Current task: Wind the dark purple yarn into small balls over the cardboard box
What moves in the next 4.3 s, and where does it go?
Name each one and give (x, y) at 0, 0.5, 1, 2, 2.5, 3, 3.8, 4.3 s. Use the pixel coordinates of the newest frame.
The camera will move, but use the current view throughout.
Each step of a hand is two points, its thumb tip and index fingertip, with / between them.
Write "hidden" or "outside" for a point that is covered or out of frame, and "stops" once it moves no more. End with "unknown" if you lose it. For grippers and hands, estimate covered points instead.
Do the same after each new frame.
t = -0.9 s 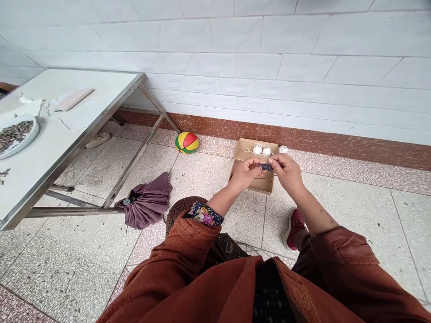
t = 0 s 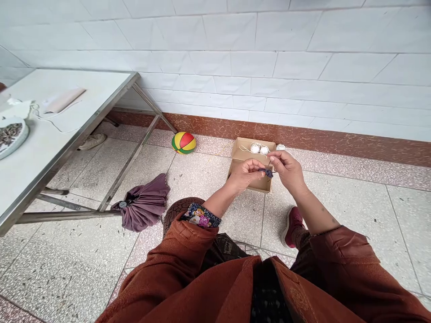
small dark purple yarn bundle: (267, 172) (259, 159) (267, 171) (256, 163) (259, 160) (261, 162) (257, 167) (255, 162)
left hand: (268, 174)/(263, 168) (258, 162)/(257, 157) (265, 173)/(261, 164) (259, 166)/(254, 162) (261, 164)/(255, 160) (262, 166)/(255, 162) (261, 171)/(256, 167) (255, 165)/(251, 161)
right hand: (269, 158)/(266, 158) (259, 167)/(255, 169) (265, 162)/(264, 166) (260, 170)/(256, 173) (259, 172)/(255, 174) (258, 173)/(255, 176) (263, 166)/(259, 169) (256, 176)/(253, 178)

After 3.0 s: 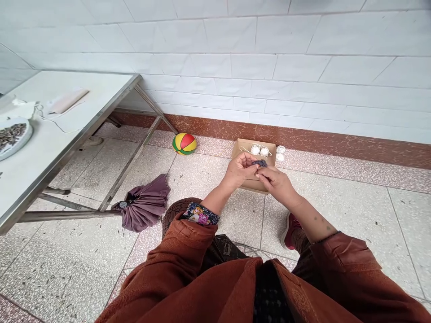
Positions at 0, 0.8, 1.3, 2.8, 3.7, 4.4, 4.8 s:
small dark purple yarn bundle: (261, 163) (257, 168) (255, 163) (255, 172) (252, 167) (257, 169) (252, 174)
left hand: (262, 167)/(255, 163) (260, 172)/(255, 168) (255, 166)/(251, 162) (257, 175)/(254, 170) (251, 167)/(247, 163) (255, 170)/(249, 166) (255, 177)/(250, 173)
right hand: (258, 174)/(255, 177) (263, 168)/(259, 170) (256, 177)/(253, 179) (261, 162)/(259, 165) (253, 176)/(251, 180) (257, 174)/(255, 178) (258, 172)/(255, 174)

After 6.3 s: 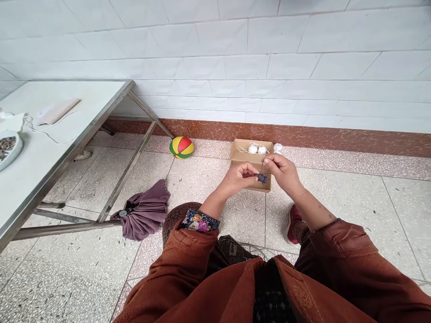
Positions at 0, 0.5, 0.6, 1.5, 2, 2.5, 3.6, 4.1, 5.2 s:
small dark purple yarn bundle: (262, 179) (252, 168) (260, 173) (253, 164) (250, 162) (260, 169) (251, 164) (261, 172) (253, 173)
left hand: (260, 179)/(255, 174) (255, 171)/(249, 169) (259, 174)/(253, 172) (254, 171)/(253, 165) (253, 165)/(250, 164) (262, 174)/(258, 166) (254, 169)/(246, 166) (263, 179)/(255, 173) (258, 177)/(252, 173)
right hand: (263, 161)/(261, 165) (257, 169)/(254, 171) (262, 161)/(260, 166) (254, 172)/(251, 174) (252, 178)/(249, 181) (261, 164)/(259, 167) (252, 178)/(251, 182) (261, 168)/(258, 172) (256, 170)/(256, 174)

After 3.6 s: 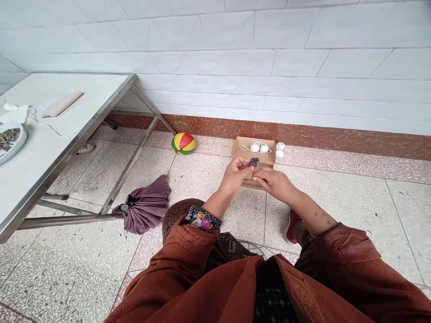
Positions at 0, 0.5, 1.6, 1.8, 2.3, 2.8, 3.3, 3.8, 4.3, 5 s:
small dark purple yarn bundle: (253, 162) (264, 171) (255, 172) (260, 170) (261, 178) (253, 182) (253, 191) (263, 204) (258, 207) (253, 208)
left hand: (256, 168)/(249, 164) (265, 178)/(257, 172) (260, 176)/(254, 171) (261, 175)/(255, 169) (263, 184)/(256, 176) (259, 189)/(252, 180) (258, 202)/(248, 188) (266, 216)/(256, 201) (265, 215)/(256, 202) (261, 211)/(255, 199)
right hand: (254, 177)/(253, 181) (263, 167)/(260, 170) (258, 169)/(258, 173) (262, 164)/(261, 169) (261, 167)/(261, 171) (251, 191)/(248, 193) (256, 201)/(252, 202) (261, 186)/(260, 190) (258, 201)/(255, 202) (256, 205)/(251, 205)

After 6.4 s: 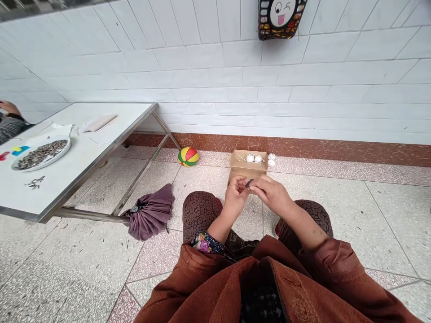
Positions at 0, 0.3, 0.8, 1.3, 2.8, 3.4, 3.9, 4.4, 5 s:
small dark purple yarn bundle: (249, 184) (255, 183) (261, 192) (249, 184) (257, 185) (250, 185) (263, 195) (254, 192) (261, 193)
left hand: (254, 188)/(246, 179) (257, 187)/(246, 175) (262, 195)/(256, 179) (252, 189)/(244, 177) (259, 190)/(255, 186) (254, 189)/(248, 186) (264, 201)/(257, 196) (257, 196)/(251, 193) (260, 199)/(256, 193)
right hand: (251, 186)/(248, 189) (256, 183)/(254, 188) (261, 180)/(257, 185) (250, 192)/(247, 194) (257, 188)/(256, 191) (256, 196)/(254, 198) (261, 189)/(260, 194) (258, 203)/(255, 206) (261, 195)/(260, 201)

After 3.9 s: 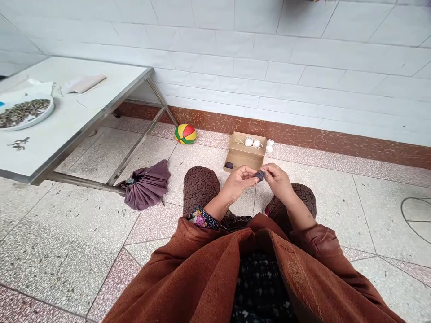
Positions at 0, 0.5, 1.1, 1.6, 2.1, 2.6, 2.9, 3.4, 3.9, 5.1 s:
small dark purple yarn bundle: (260, 175) (252, 172) (260, 173) (267, 179) (256, 143) (257, 118) (248, 124) (253, 127) (261, 137) (252, 131)
left hand: (262, 180)/(255, 175) (255, 176)/(249, 172) (259, 178)/(254, 172) (261, 183)/(263, 178) (254, 147)/(253, 141) (256, 119)/(249, 114) (251, 126)/(243, 121) (253, 129)/(247, 126) (260, 139)/(255, 136) (254, 135)/(251, 131)
right hand: (259, 170)/(257, 174) (255, 182)/(252, 184) (259, 175)/(257, 180) (268, 159)/(263, 165) (255, 156)/(251, 160) (257, 116)/(256, 123) (247, 132)/(248, 137) (252, 132)/(252, 137) (262, 125)/(262, 131) (253, 135)/(253, 140)

